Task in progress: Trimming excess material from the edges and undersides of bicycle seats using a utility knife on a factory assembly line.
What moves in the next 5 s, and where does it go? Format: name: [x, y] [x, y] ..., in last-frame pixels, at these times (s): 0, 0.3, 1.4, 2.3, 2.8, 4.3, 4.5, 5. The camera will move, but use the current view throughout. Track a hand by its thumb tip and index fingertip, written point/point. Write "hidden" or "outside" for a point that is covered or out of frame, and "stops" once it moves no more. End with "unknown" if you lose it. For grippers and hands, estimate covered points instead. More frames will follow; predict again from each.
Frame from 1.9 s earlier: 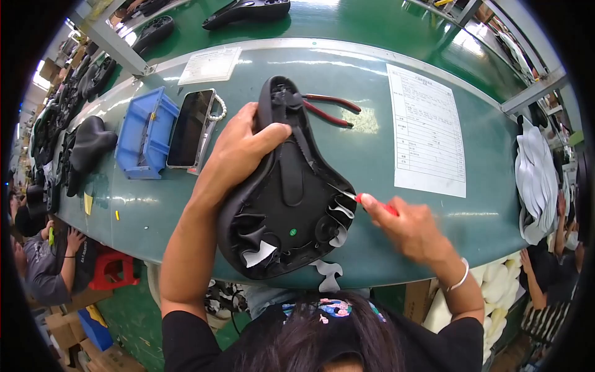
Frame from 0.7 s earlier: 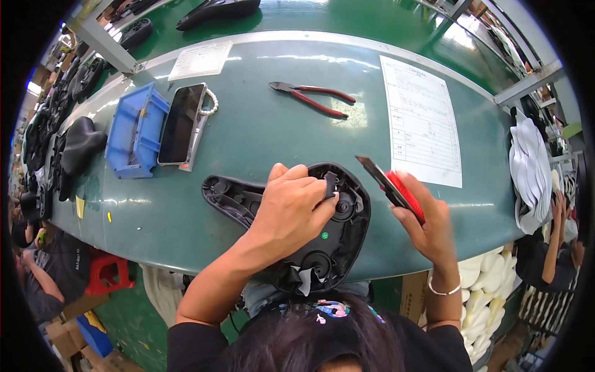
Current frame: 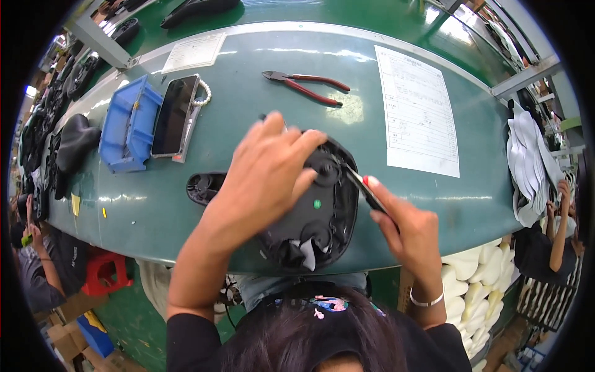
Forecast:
black bicycle seat: [297, 206] [284, 193] [331, 228] [301, 206] [291, 201] [301, 222] [302, 223] [305, 215]
red utility knife: [370, 193] [359, 213] [401, 208] [359, 266] [356, 120] [378, 197] [347, 185] [384, 208]
long black and gray trim strip: [316, 153] [286, 119] [263, 161] stops
short black and gray cover scrap: hidden hidden hidden hidden [332, 153] [313, 181] [313, 177] [297, 186]
left hand: [325, 159]/[306, 154] [282, 94]/[261, 125] [278, 243]/[265, 261] [321, 251]/[267, 205] [290, 236]/[316, 253] [309, 161]/[289, 172] [307, 153]/[292, 165] [296, 160]/[283, 168]
right hand: [375, 218]/[374, 180] [368, 233]/[364, 198] [419, 229]/[404, 197] [351, 281]/[369, 243] [343, 136]/[345, 107] [383, 219]/[383, 178] [367, 213]/[351, 176] [386, 240]/[384, 202]

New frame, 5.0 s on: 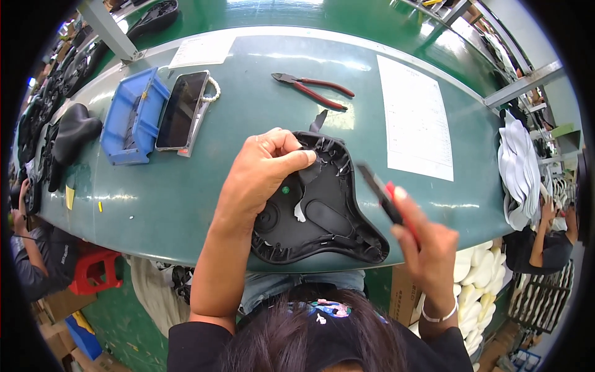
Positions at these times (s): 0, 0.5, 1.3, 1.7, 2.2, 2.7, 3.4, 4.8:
black bicycle seat: [314, 209] [305, 210] [297, 213] [297, 213] [310, 205] [255, 106] [189, 17] [189, 17]
red utility knife: [390, 203] [355, 178] [328, 141] [372, 123] [405, 123] [396, 122] [283, 145] [273, 149]
red-handled cutting pliers: [312, 89] [312, 89] [312, 89] [312, 89] [312, 89] [312, 89] [306, 90] [322, 139]
short black and gray cover scrap: [307, 181] [187, 145] [208, 178] [205, 175] [211, 182] stops
left hand: [309, 154]/[295, 162] [164, 118]/[178, 117] [258, 165]/[252, 169] [255, 170]/[247, 174] [225, 86]/[236, 102] [223, 76]/[238, 86] [288, 122]/[295, 132] [287, 138]/[285, 149]
right hand: [391, 234]/[391, 197] [370, 204]/[361, 167] [328, 160]/[331, 131] [364, 125]/[359, 125] [414, 116]/[404, 118] [400, 117]/[392, 113] [315, 92]/[320, 74] [321, 159]/[331, 148]

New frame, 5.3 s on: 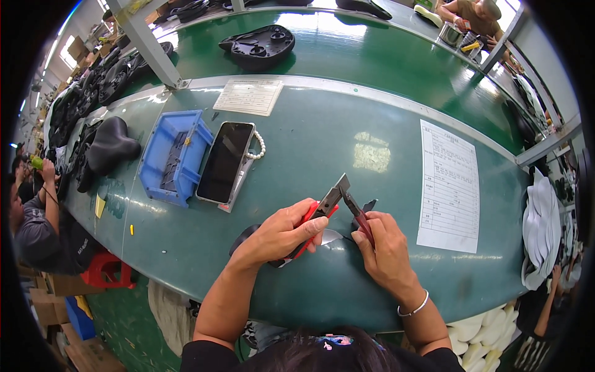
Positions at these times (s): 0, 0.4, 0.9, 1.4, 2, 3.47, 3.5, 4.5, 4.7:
red utility knife: [312, 224] [313, 224] [311, 226] [299, 224] [327, 230] [370, 268] [370, 269] [351, 259] [259, 204]
red-handled cutting pliers: [358, 214] [358, 215] [358, 222] [364, 219] [388, 185] [387, 192] stops
short black and gray cover scrap: [244, 240] [244, 240] [244, 240] [244, 240] [244, 240] [244, 240] [244, 240] [344, 178] [366, 231]
small blade segment: hidden hidden [346, 184] [299, 181] hidden [245, 191] [238, 185] hidden hidden
left hand: [327, 218]/[324, 223] [327, 219]/[324, 223] [322, 218]/[321, 231] [316, 215]/[314, 226] [341, 235]/[334, 240] [377, 283]/[366, 270] [377, 284]/[365, 270] [353, 282]/[353, 266] [257, 173]/[274, 178]
right hand: [353, 236]/[366, 227] [353, 236]/[366, 228] [351, 246]/[360, 249] [372, 235]/[364, 248] [383, 203]/[396, 204] [244, 198]/[248, 188] [235, 190]/[241, 180] [354, 184]/[351, 176] [382, 244]/[378, 234]

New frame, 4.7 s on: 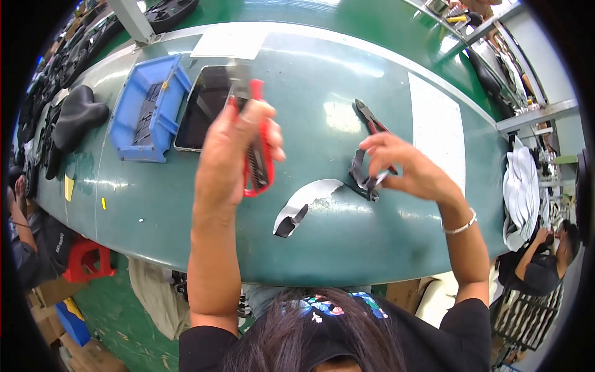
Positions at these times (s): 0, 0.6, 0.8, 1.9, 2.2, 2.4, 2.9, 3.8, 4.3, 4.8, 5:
black bicycle seat: hidden [487, 69] [487, 69] [487, 69] [487, 69] [487, 69] [476, 61] [425, 133] [384, 152] [380, 164] [365, 180]
red utility knife: [255, 139] [85, 195] [77, 211] [469, 135] [477, 107] [479, 98] [475, 76] [418, 209] [425, 178] [402, 203] [396, 228]
red-handled cutting pliers: [374, 128] [374, 128] [374, 128] [365, 124] [330, 89] [324, 84] [333, 85] stops
long black and gray trim strip: [311, 193] [273, 196] [216, 283] hidden hidden hidden hidden hidden hidden hidden hidden
short black and gray cover scrap: [365, 172] [257, 190] [208, 277] hidden hidden hidden hidden hidden hidden hidden hidden
left hand: [255, 103]/[270, 111] [57, 177]/[75, 157] [43, 199]/[60, 176] [405, 149]/[400, 142] [352, 103]/[347, 85] [350, 101]/[335, 75] [359, 113]/[344, 88] [340, 81]/[353, 94] [375, 105]/[353, 109] [354, 128]/[343, 131] [333, 137]/[322, 139]
right hand: [380, 187]/[377, 175] [270, 195]/[262, 174] [218, 284]/[195, 260] [477, 127]/[468, 130] [476, 100]/[476, 104] [475, 89]/[478, 92] [472, 70]/[477, 69] [428, 197]/[423, 194] [429, 192]/[436, 165] [401, 228]/[408, 191] [398, 251]/[406, 216]

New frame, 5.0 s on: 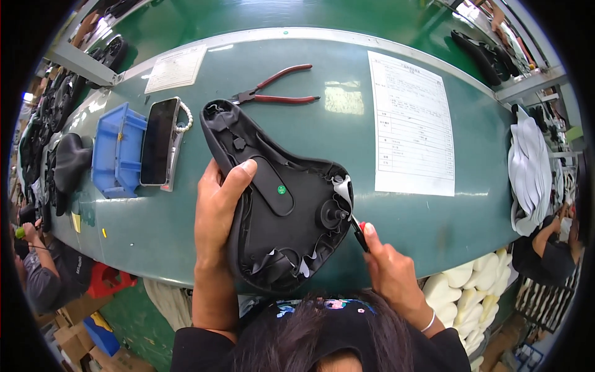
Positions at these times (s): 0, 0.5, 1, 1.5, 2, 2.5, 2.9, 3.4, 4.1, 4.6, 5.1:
black bicycle seat: [281, 206] [265, 237] [278, 245] [272, 242] [261, 238] [239, 254] [253, 207] [255, 276] [279, 262] [253, 85] [215, 2]
red utility knife: [362, 237] [383, 157] [375, 208] [350, 237] [339, 212] [342, 212] [335, 220] [334, 223] [347, 281] [422, 234] [463, 108]
long black and gray trim strip: [343, 189] [338, 176] [294, 181] [223, 188] [305, 207] [239, 139] [248, 125] [182, 189] [209, 194] [265, 211] [300, 221]
left hand: [249, 162]/[253, 160] [218, 211]/[193, 200] [308, 206]/[286, 219] [179, 173]/[197, 199] [291, 153]/[292, 168] [238, 164]/[263, 169] [244, 115]/[234, 115] [146, 173]/[173, 213] [134, 169]/[147, 164] [182, 111]/[204, 118] [311, 127]/[306, 131]
right hand: [369, 260]/[369, 225] [369, 167]/[373, 140] [377, 219]/[379, 182] [363, 262]/[353, 230] [351, 235]/[339, 206] [361, 236]/[350, 202] [353, 239]/[343, 209] [362, 244]/[333, 215] [357, 298]/[354, 267] [419, 239]/[426, 213] [449, 106]/[452, 105]

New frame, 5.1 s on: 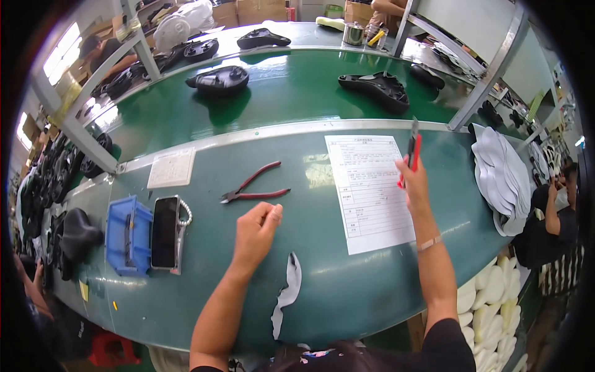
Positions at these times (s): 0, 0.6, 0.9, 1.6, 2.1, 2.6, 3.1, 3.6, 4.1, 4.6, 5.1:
black bicycle seat: [378, 91] [353, 83] [291, 169] [224, 287] [228, 309] [245, 311] [251, 313] [243, 302] [261, 321] [278, 321] [289, 321]
red utility knife: [411, 156] [380, 114] [351, 215] [313, 262] [323, 311] [311, 236] [306, 269] [303, 263] [296, 259] [339, 291] [336, 296]
long black and gray trim strip: hidden hidden hidden hidden [299, 277] [293, 253] [268, 259] [258, 245] [224, 287] [219, 260] [211, 239]
left hand: [282, 215]/[280, 218] [273, 212]/[272, 220] [279, 214]/[267, 191] [222, 247]/[231, 241] [204, 284]/[212, 271] [223, 294]/[194, 277] [264, 267]/[252, 278] [249, 241]/[238, 245] [191, 296]/[230, 303] [189, 276]/[188, 270] [185, 243]/[194, 241]
right hand: [397, 160]/[401, 158] [375, 106]/[375, 103] [341, 217]/[334, 204] [333, 268]/[302, 258] [328, 327]/[321, 296] [298, 261]/[303, 229] [328, 281]/[300, 263] [321, 280]/[306, 256] [320, 258]/[291, 251] [357, 304]/[333, 287] [358, 307]/[328, 290]

